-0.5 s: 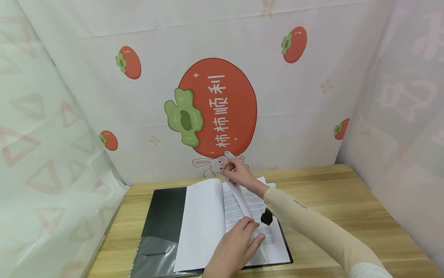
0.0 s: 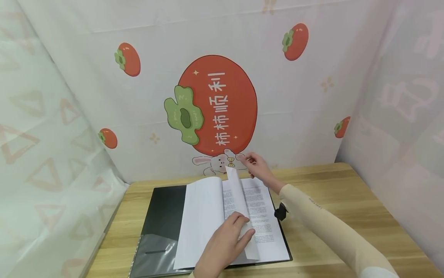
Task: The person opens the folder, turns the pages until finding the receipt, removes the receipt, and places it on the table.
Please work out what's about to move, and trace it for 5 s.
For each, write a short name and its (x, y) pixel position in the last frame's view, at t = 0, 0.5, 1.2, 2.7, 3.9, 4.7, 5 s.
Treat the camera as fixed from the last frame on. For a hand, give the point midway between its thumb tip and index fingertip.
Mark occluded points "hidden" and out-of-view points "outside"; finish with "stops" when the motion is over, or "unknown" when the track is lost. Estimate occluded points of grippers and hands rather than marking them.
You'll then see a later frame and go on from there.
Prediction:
white printed page: (239, 207) (232, 208) (216, 214) (206, 217) (201, 221) (203, 219) (204, 217)
left hand: (252, 228) (237, 225) (211, 226) (199, 235) (190, 241) (196, 241) (201, 234)
right hand: (242, 162) (254, 176) (260, 177) stops

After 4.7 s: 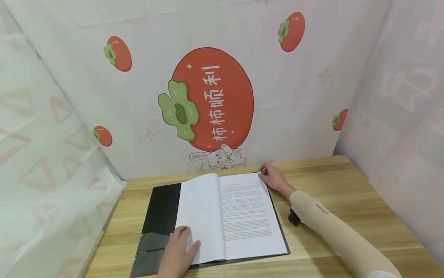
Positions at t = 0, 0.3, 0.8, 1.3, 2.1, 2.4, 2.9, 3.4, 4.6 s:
white printed page: (246, 213) (247, 213) (247, 213) (249, 211) (241, 202) (239, 201) (237, 202) stops
left hand: (194, 238) (199, 231) (225, 227) (244, 227) (260, 224) (257, 222) (255, 224) (255, 224) (248, 226)
right hand: (260, 173) (259, 171) (253, 169) (241, 166) (218, 170) (214, 174) (211, 173) (211, 172) (230, 158)

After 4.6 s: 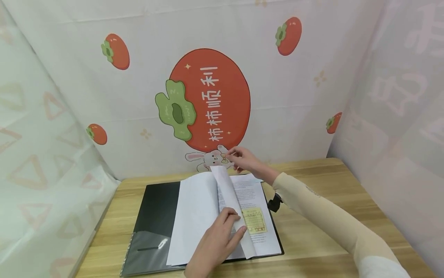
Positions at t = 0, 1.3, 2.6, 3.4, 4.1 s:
white printed page: (231, 203) (209, 213) (198, 214) stops
yellow paper receipt: (253, 221) (253, 221) (242, 218) (243, 217) hidden
left hand: (244, 226) (206, 224) (194, 232) (195, 233) unknown
right hand: (226, 158) (261, 182) (255, 210) (257, 211) unknown

